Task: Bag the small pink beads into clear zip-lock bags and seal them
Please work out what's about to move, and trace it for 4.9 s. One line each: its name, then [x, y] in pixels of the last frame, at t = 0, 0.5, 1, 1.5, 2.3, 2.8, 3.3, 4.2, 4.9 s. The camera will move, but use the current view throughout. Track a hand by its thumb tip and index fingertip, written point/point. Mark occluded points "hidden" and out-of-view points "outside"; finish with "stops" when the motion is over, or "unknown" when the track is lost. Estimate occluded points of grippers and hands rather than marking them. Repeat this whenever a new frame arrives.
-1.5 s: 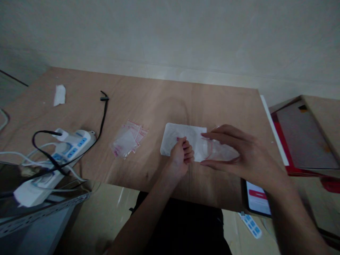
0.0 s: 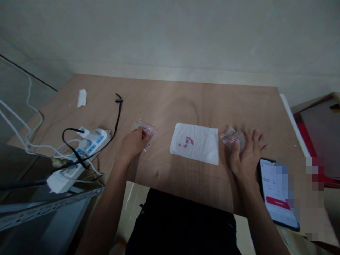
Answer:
clear zip-lock bag: [144, 131] [140, 131] [177, 138] [198, 155] [218, 160] [223, 155] [227, 149] [233, 138] [250, 146]
clear zip-lock bag: hidden hidden [141, 141] [141, 141] [141, 141] [141, 141] [141, 141] [140, 138] [142, 152]
left hand: [150, 134]/[144, 136] [151, 135]/[148, 136] [179, 145]/[180, 150] [189, 161]/[188, 169] [187, 139]/[198, 148] unknown
right hand: [235, 142]/[242, 131] [238, 144]/[241, 133] [178, 145]/[170, 143] [205, 158]/[199, 159] [199, 171]/[195, 151] [195, 162]/[191, 172] [213, 154]/[206, 140] [230, 144]/[247, 132] [206, 153]/[199, 147]

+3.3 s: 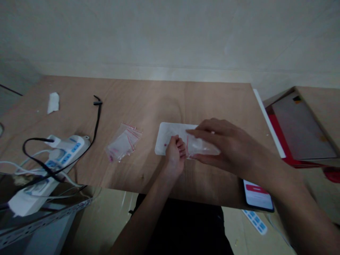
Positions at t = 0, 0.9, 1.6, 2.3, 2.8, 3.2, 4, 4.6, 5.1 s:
clear zip-lock bag: [202, 146] [215, 134] [225, 140] [225, 140] [225, 140] [225, 140] [225, 140] [225, 140] hidden
clear zip-lock bag: [122, 144] [120, 141] [119, 157] [180, 157] [186, 162] [192, 175] [196, 166] [200, 154] [206, 137]
left hand: [177, 130]/[181, 144] [146, 131]/[144, 135] [137, 148]/[132, 155] [181, 151]/[178, 156] [185, 160]/[184, 166] [182, 168]/[182, 182] [186, 159]/[179, 172] unknown
right hand: [192, 152]/[186, 138] [212, 139]/[227, 127] [186, 151]/[179, 146] [180, 158]/[174, 151] [189, 161]/[183, 159] [197, 170]/[191, 150] [201, 199]/[182, 154] [175, 154]/[178, 164] [201, 153]/[199, 127]

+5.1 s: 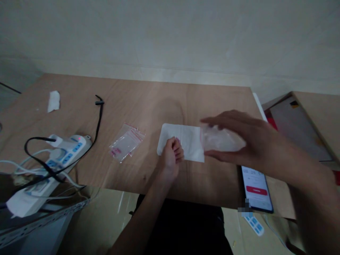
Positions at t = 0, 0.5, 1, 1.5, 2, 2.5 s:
clear zip-lock bag: hidden [215, 134] [219, 135] [225, 142] stops
clear zip-lock bag: [126, 142] [126, 142] [127, 133] [124, 147] [171, 150] [187, 155]
left hand: [177, 135]/[182, 149] [178, 134]/[177, 137] [139, 132]/[133, 139] [123, 141]/[122, 147] [170, 147]/[171, 157] [175, 159]/[174, 169]
right hand: [206, 154]/[204, 129] [208, 142]/[219, 131] [211, 143]/[231, 129] [219, 144]/[229, 132] [168, 154]/[162, 154] [195, 154]/[189, 158]

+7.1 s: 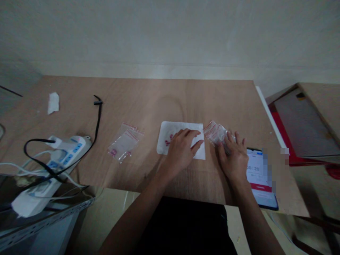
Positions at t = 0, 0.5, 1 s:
left hand: [202, 140]/[202, 136] [224, 138]/[224, 142] [145, 137]/[133, 129]
right hand: [219, 144]/[219, 135] [228, 144]/[224, 134] [211, 145]/[228, 130]

